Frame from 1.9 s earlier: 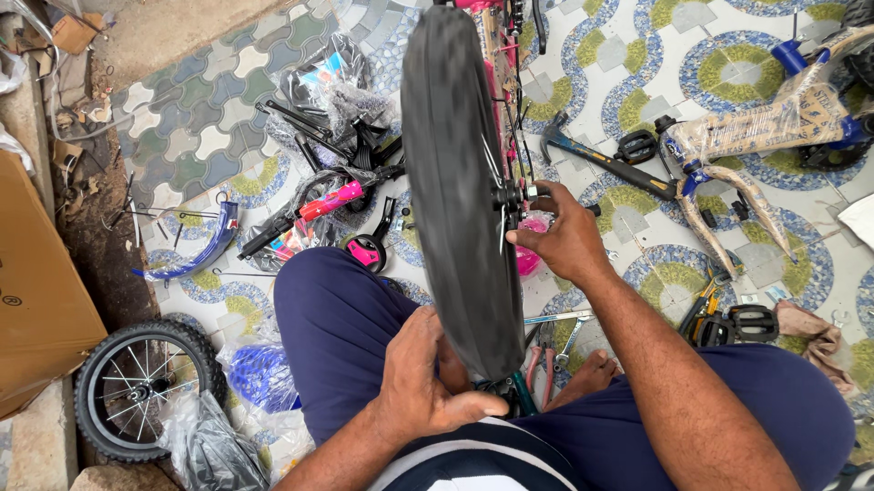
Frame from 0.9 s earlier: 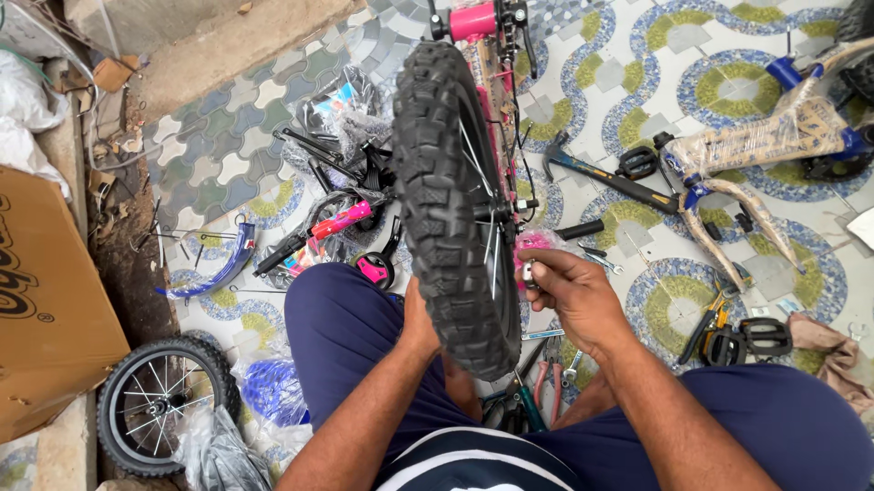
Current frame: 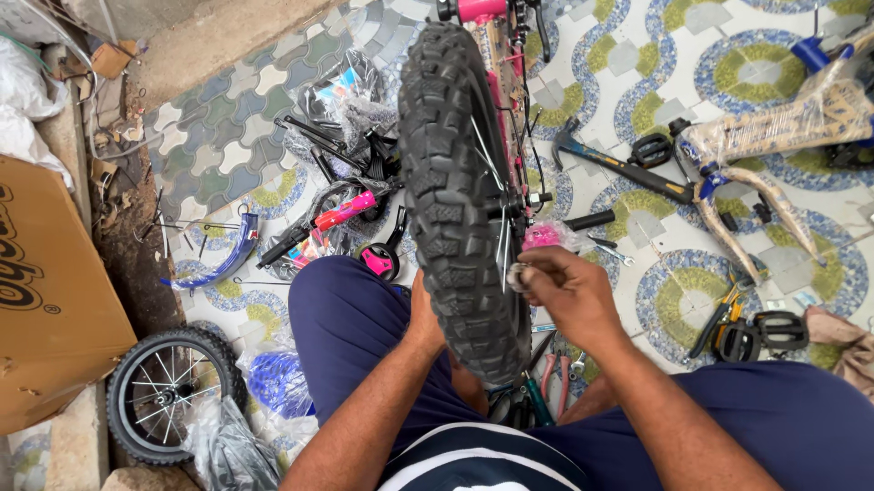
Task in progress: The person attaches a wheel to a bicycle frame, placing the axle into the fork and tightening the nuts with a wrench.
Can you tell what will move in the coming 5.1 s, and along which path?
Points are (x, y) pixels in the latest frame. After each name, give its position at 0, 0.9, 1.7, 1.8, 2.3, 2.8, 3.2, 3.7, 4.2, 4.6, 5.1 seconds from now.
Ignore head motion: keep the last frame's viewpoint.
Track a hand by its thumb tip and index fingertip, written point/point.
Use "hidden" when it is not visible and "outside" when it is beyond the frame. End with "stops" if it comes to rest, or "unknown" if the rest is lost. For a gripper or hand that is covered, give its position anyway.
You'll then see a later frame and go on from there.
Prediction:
small round metal spoke wrench: (516, 277) (496, 280) (498, 294) (499, 293) (498, 290) (502, 279) (537, 260) (499, 278) (498, 274) (496, 283) (499, 290)
left hand: (481, 285)/(480, 268) (488, 282)/(483, 265) (514, 307)/(511, 285) (501, 317)/(499, 295) (496, 305)/(489, 287) (493, 281)/(487, 259) (489, 281)/(482, 256) (489, 283)/(481, 254) (492, 290)/(487, 254) (492, 298)/(492, 259) (488, 314)/(498, 268)
right hand: (528, 273)/(521, 258) (496, 294)/(501, 266) (542, 334)/(526, 278) (541, 344)/(524, 286) (523, 315)/(510, 276) (506, 296)/(498, 269) (536, 277)/(530, 255) (509, 281)/(501, 265) (498, 286)/(499, 260) (515, 288)/(509, 266) (532, 354)/(518, 274)

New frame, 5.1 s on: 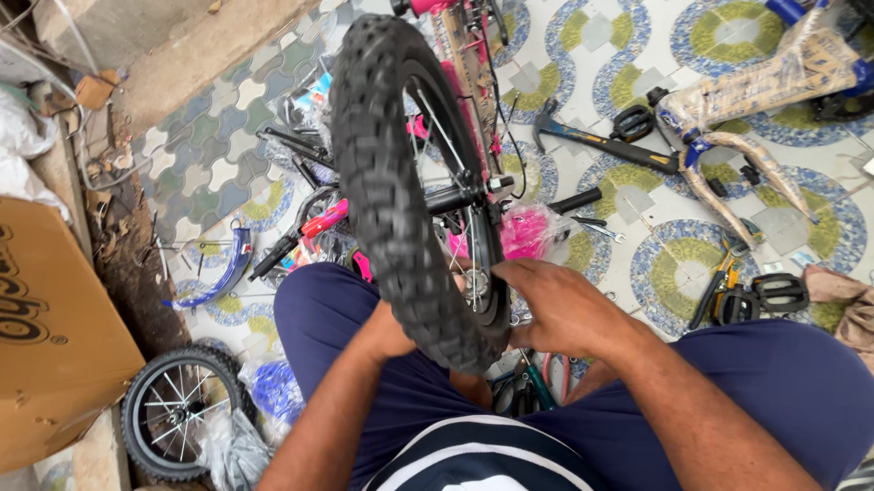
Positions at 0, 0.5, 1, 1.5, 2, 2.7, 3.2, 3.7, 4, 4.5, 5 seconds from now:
left hand: (464, 308)/(471, 261) (473, 301)/(480, 259) (472, 302)/(484, 263) (457, 316)/(476, 278) (446, 280)/(452, 258) (469, 292)/(471, 264) (464, 296)/(472, 268) (478, 279)/(483, 251) (477, 292)/(488, 267) (464, 290)/(474, 268) (446, 264)/(447, 244)
right hand: (514, 343)/(494, 265) (510, 362)/(494, 286) (511, 361)/(494, 285) (508, 377)/(498, 295) (512, 365)/(499, 287) (505, 372)/(501, 295) (505, 368)/(501, 293) (501, 374)/(499, 295) (513, 361)/(504, 299) (492, 287)/(487, 274) (516, 348)/(499, 273)

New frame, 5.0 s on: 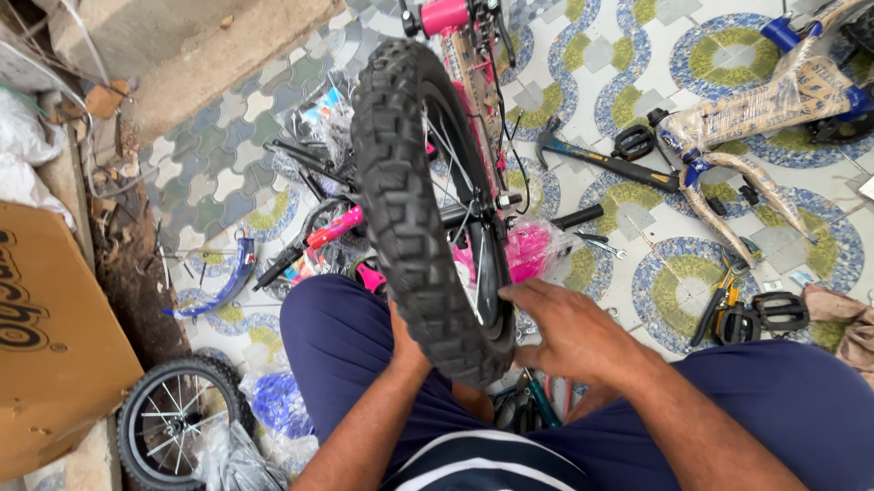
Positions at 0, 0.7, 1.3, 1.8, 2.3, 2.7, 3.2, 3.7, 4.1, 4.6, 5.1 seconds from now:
small round metal spoke wrench: hidden hidden hidden (486, 296) (527, 265) (553, 245) hidden hidden hidden hidden hidden
left hand: (449, 275)/(450, 255) (471, 300)/(482, 269) (495, 309)/(494, 276) (485, 315)/(489, 288) (445, 282)/(448, 265) (368, 327)/(392, 231) (417, 307)/(415, 281) (333, 189)/(362, 146) (407, 317)/(424, 287) (339, 287)/(390, 216) (408, 325)/(424, 310)
right hand: (519, 360)/(502, 284) (504, 393)/(503, 308) (508, 397)/(503, 331) (505, 304)/(493, 285) (485, 281)/(484, 265) (549, 229)/(550, 218) (502, 251)/(524, 218) stops

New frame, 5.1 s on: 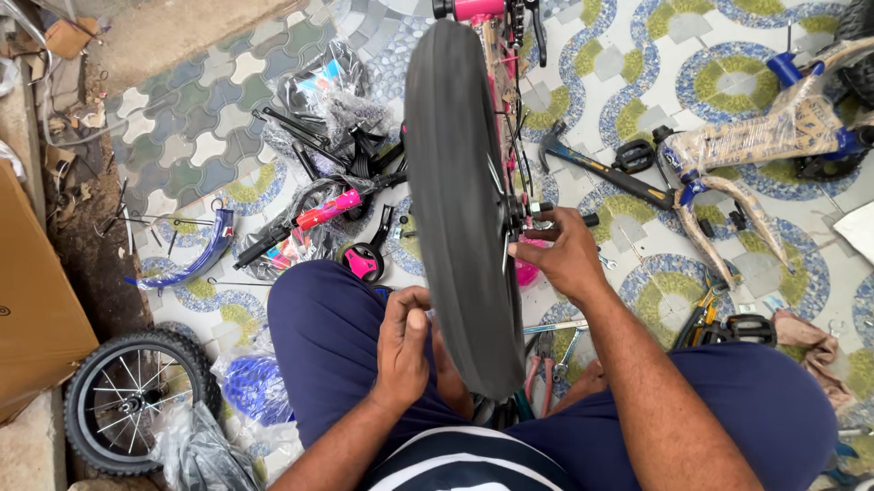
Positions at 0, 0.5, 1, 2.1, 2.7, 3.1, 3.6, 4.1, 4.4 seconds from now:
black knobby-tire front wheel of pink bicycle: (466, 210) (463, 206) (465, 207) (446, 203) (454, 197) (453, 199) (453, 203) (448, 198) (454, 195)
small round metal spoke wrench: hidden hidden hidden (503, 263) (491, 269) (491, 273) (490, 280) (484, 292) (496, 291)
left hand: (416, 313)/(430, 298) (442, 389)/(447, 318) (473, 409)/(458, 313) (492, 279)/(489, 255) (496, 289)/(494, 257) (513, 290)/(505, 251) (465, 302)/(483, 272) (481, 308)/(471, 296) (476, 301)/(477, 282)
right hand: (511, 247)/(531, 216) (510, 245)/(531, 213) (510, 244)/(531, 211) (505, 271)/(505, 244) (506, 282)/(499, 260) (531, 316)/(509, 250) (520, 381)/(513, 297) (527, 338)/(505, 286) (502, 308)/(494, 279)

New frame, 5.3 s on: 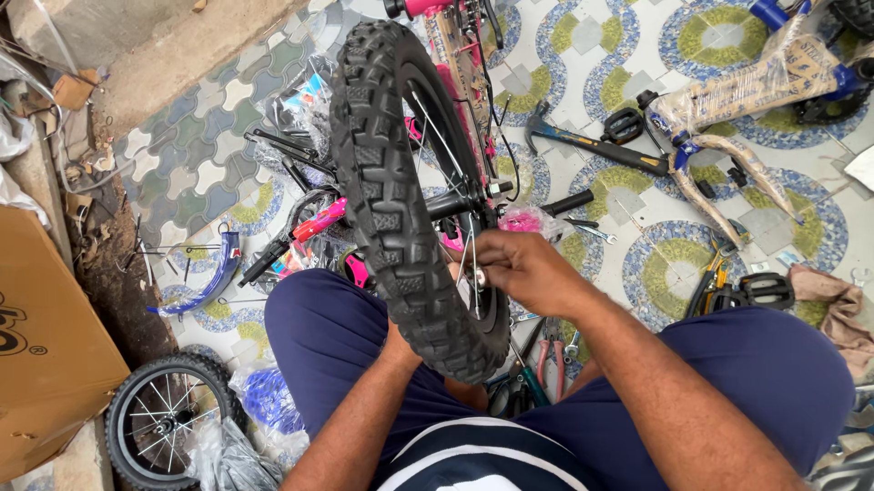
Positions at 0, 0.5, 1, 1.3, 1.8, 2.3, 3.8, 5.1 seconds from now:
small round metal spoke wrench: (479, 276) (479, 281) (479, 287) (479, 291) (473, 297) hidden (472, 289) (486, 262)
left hand: (455, 283)/(462, 264) (488, 285)/(485, 257) (488, 294)/(489, 262) (475, 302)/(481, 270) (461, 314)/(481, 283) (440, 289)/(446, 262) (477, 302)/(483, 272) (466, 275)/(460, 246)
right hand: (484, 275)/(465, 261) (519, 311)/(498, 246) (513, 341)/(494, 267) (511, 344)/(498, 276) (512, 370)/(495, 291) (508, 373)/(502, 298) (511, 332)/(496, 294) (485, 276)/(487, 250)

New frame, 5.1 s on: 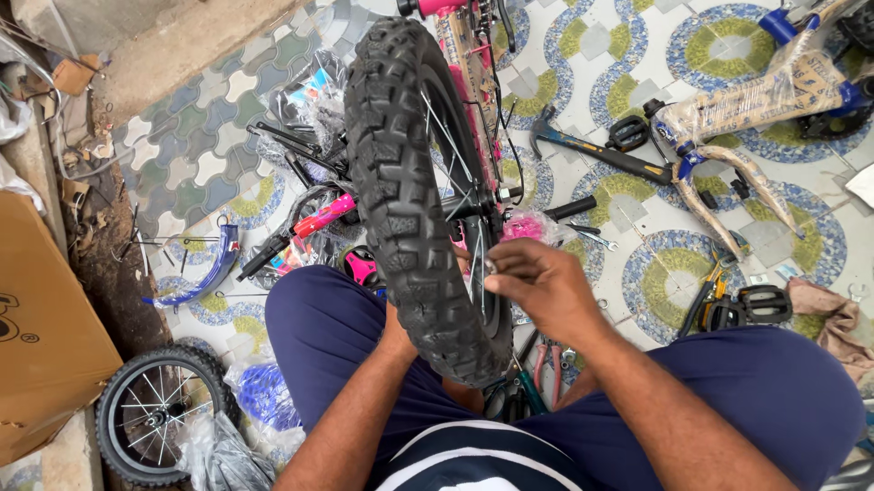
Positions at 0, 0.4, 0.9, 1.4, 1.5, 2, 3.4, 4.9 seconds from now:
small round metal spoke wrench: (489, 269) (481, 282) (472, 310) hidden hidden hidden hidden (406, 368)
left hand: (467, 281)/(462, 252) (483, 294)/(477, 259) (458, 328)/(477, 292) (428, 277)/(445, 261) (400, 260)/(418, 247) (338, 225)/(383, 179) (409, 306)/(423, 297) (417, 377)/(441, 328)
right hand: (487, 283)/(489, 256) (501, 287)/(494, 267) (514, 355)/(506, 313) (510, 249)/(530, 197) (501, 245)/(524, 182) (496, 246)/(515, 182) (494, 247)/(512, 186) (491, 247)/(509, 185)

